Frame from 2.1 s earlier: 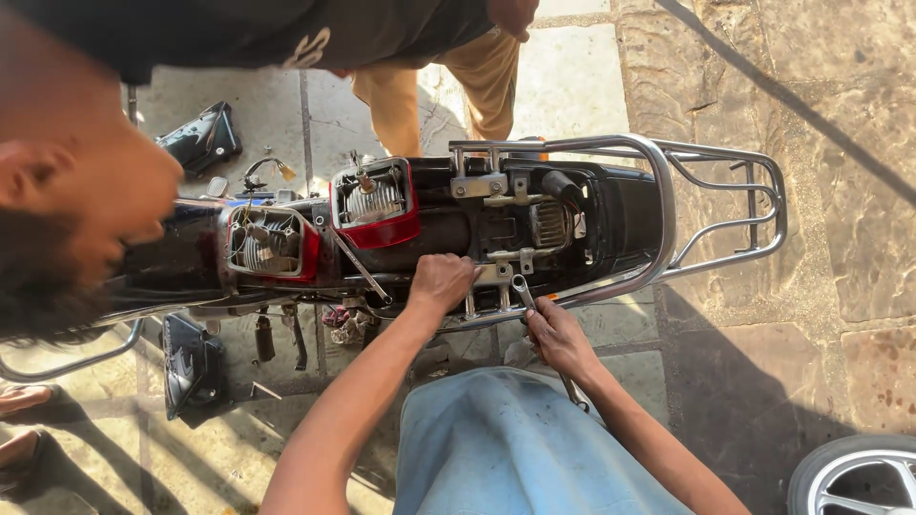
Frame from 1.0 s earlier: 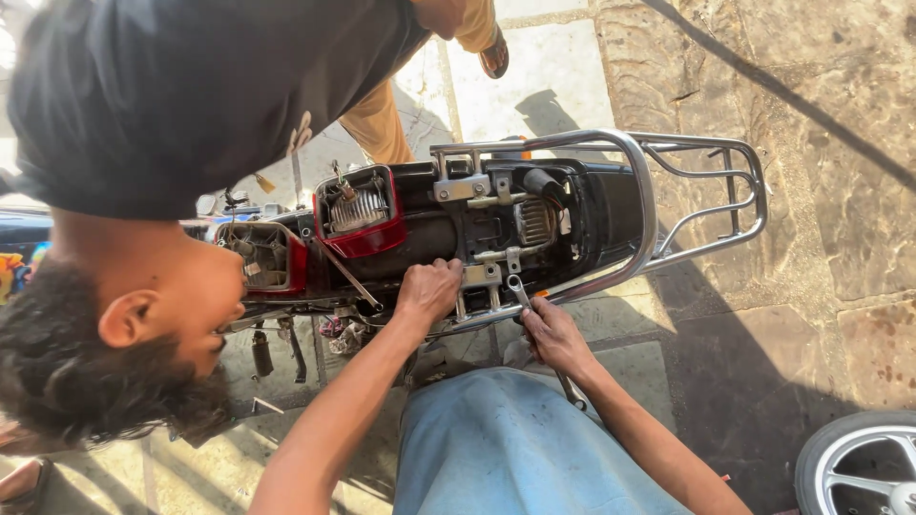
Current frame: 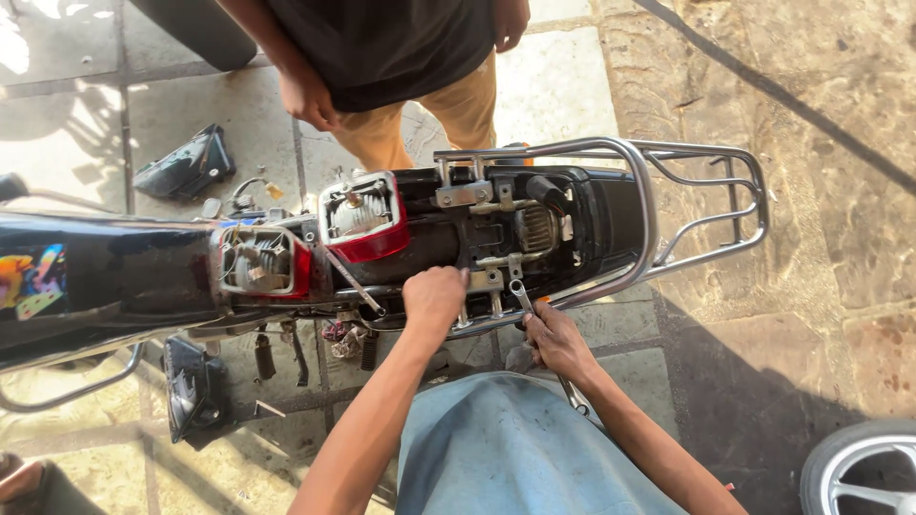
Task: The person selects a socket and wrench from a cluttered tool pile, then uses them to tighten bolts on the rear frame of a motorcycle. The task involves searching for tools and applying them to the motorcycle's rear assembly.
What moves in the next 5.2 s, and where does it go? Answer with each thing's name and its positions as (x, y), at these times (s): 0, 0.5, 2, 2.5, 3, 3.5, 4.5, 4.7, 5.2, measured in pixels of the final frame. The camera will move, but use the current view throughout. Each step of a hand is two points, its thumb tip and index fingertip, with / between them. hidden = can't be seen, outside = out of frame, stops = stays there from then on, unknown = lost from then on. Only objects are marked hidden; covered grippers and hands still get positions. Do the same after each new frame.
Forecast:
steel ring spanner: (548, 348) (508, 306) (432, 244) (445, 239) (459, 234) (475, 229) (425, 247) (471, 252) (448, 267)
left hand: (463, 268)/(451, 284) (478, 222)/(477, 230) (458, 183)/(445, 189) (465, 181)/(454, 193) (469, 178)/(453, 193) (458, 171)/(442, 179) (459, 192)/(451, 188) (455, 186)/(451, 185) (451, 192)/(453, 195)
right hand: (526, 314)/(527, 328) (494, 270)/(492, 284) (405, 264)/(394, 268) (413, 268)/(414, 268) (405, 269)/(407, 262) (474, 258)/(473, 261) (405, 252)/(396, 251) (463, 268)/(460, 272) (443, 285)/(437, 287)

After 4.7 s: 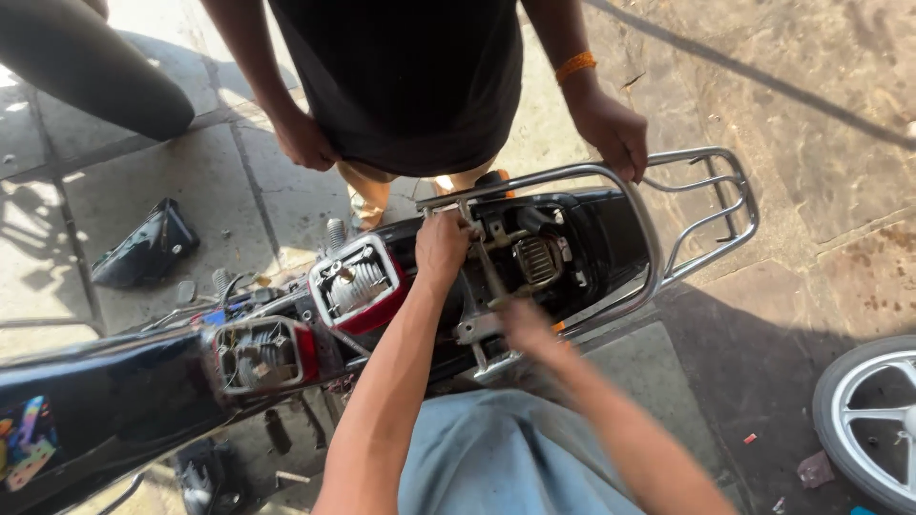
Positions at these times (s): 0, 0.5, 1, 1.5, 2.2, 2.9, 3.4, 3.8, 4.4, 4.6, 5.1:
steel ring spanner: (495, 285) (479, 307) (521, 280) (486, 299) (437, 305) (473, 302) (544, 267) (480, 305) (445, 304) (544, 275) (461, 309)
right hand: (492, 304)/(489, 307) (480, 328)/(473, 329) (516, 306)/(518, 300) (490, 304)/(485, 304) (445, 294)/(436, 294) (475, 319)/(468, 319) (533, 273)/(534, 271) (485, 295)/(476, 296) (464, 281)/(455, 285) (529, 274)/(527, 286) (471, 291)/(461, 297)

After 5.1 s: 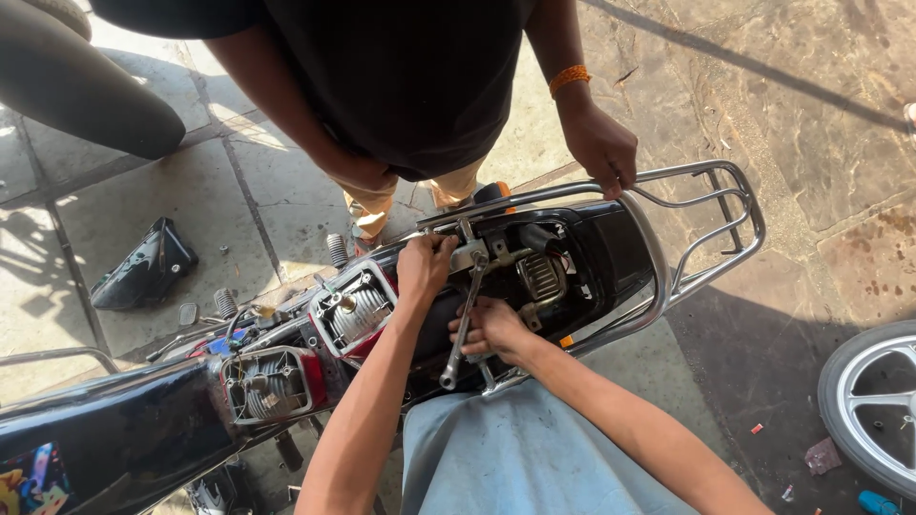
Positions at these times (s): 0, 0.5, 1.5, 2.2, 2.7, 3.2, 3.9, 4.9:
steel ring spanner: (464, 323) (439, 309) (536, 293) (537, 298) (541, 297) (543, 298) (539, 300) (531, 299)
left hand: (454, 236)/(447, 242) (457, 242)/(450, 244) (469, 254)/(458, 251) (481, 257)/(456, 260) (478, 248)/(457, 257) (480, 240)/(459, 262) (470, 250)/(464, 244) (476, 255)/(455, 252)
right hand: (473, 305)/(463, 311) (450, 298)/(439, 299) (539, 294)/(534, 311) (541, 300)/(536, 315) (540, 302)/(536, 314) (539, 302)/(536, 314) (535, 303)/(533, 314) (527, 305)/(526, 315)

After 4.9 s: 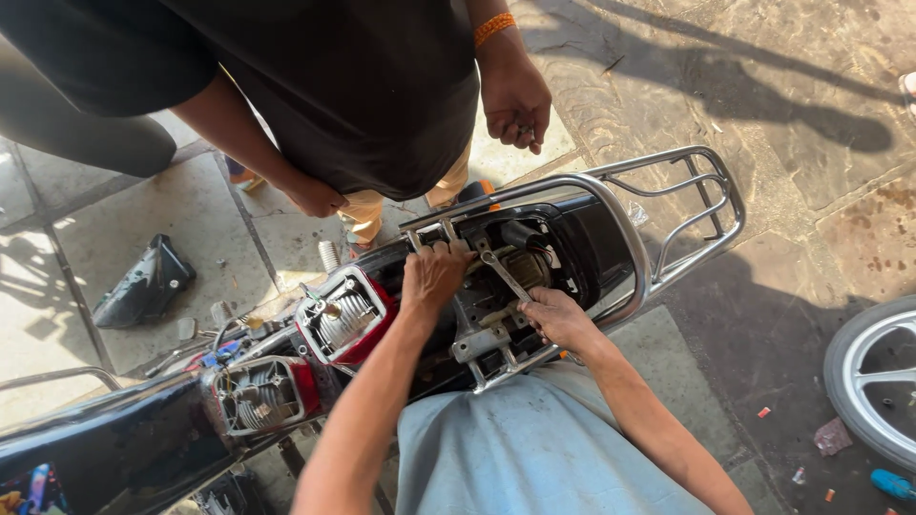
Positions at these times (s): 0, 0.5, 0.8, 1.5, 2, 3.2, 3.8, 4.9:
steel ring spanner: (527, 299) (526, 300) (528, 299) (531, 299) (530, 298) (457, 325) (449, 329) (445, 323)
left hand: (471, 257)/(450, 254) (468, 258)/(455, 261) (474, 260)/(452, 261) (467, 253)/(454, 259) (476, 259)/(454, 247) (415, 244)/(415, 254) (432, 268)/(418, 268) (437, 257)/(419, 259)
right hand: (523, 305)/(523, 315) (524, 304)/(523, 315) (525, 304)/(522, 314) (526, 305)/(521, 314) (525, 303)/(522, 314) (459, 323)/(455, 331) (448, 324)/(442, 330) (438, 350)/(435, 355)

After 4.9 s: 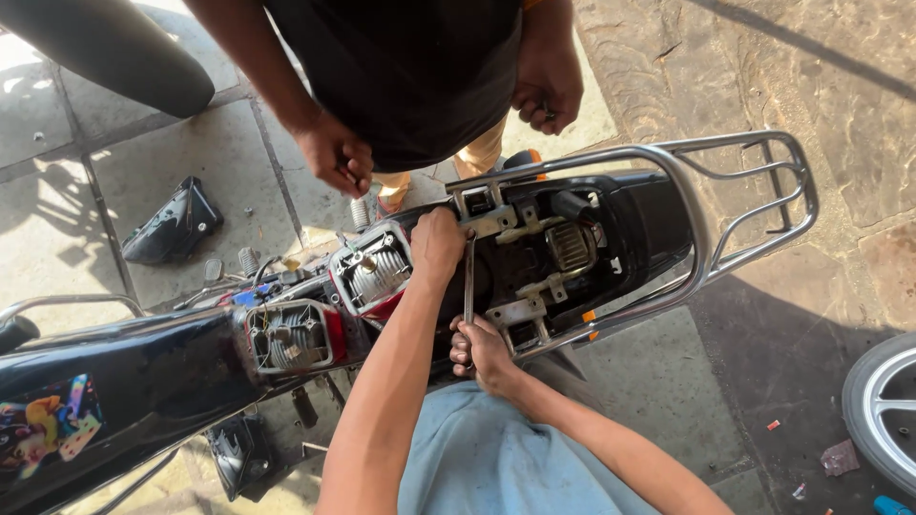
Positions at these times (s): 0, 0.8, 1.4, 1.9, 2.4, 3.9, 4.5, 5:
steel ring spanner: (469, 298) (535, 235) (512, 271) (432, 311) (511, 259) (446, 307) (537, 237) (430, 303)
left hand: (471, 230)/(452, 230) (458, 226)/(444, 229) (462, 233)/(454, 235) (454, 239)/(449, 238) (460, 237)/(452, 235) (465, 240)/(454, 238) (470, 231)/(457, 233) (462, 234)/(457, 233)
right hand: (460, 324)/(457, 328) (553, 250)/(547, 240) (512, 267)/(510, 261) (442, 303)/(436, 304) (513, 272)/(515, 270) (456, 287)/(447, 293) (522, 245)/(526, 248) (446, 287)/(438, 290)

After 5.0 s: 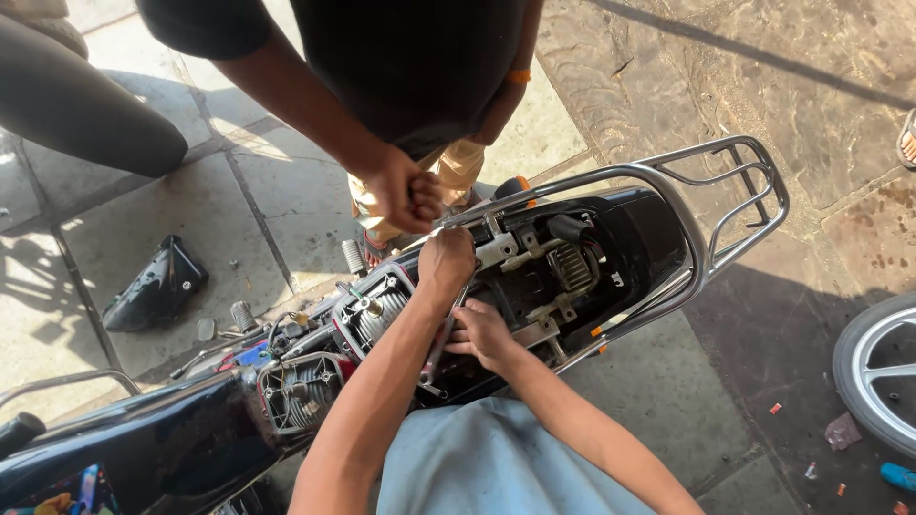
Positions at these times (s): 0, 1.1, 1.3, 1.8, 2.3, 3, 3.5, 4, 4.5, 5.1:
steel ring spanner: (447, 326) (464, 330) (517, 306) (497, 314) (535, 270) (518, 304) (487, 330) (539, 274) (492, 330) (482, 331)
right hand: (460, 309)/(451, 312) (468, 326)/(460, 331) (506, 318)/(503, 318) (499, 321)/(494, 324) (529, 273)/(528, 281) (496, 295)/(492, 299) (484, 312)/(476, 321) (538, 272)/(539, 270) (492, 312)/(489, 310) (482, 327)/(477, 332)

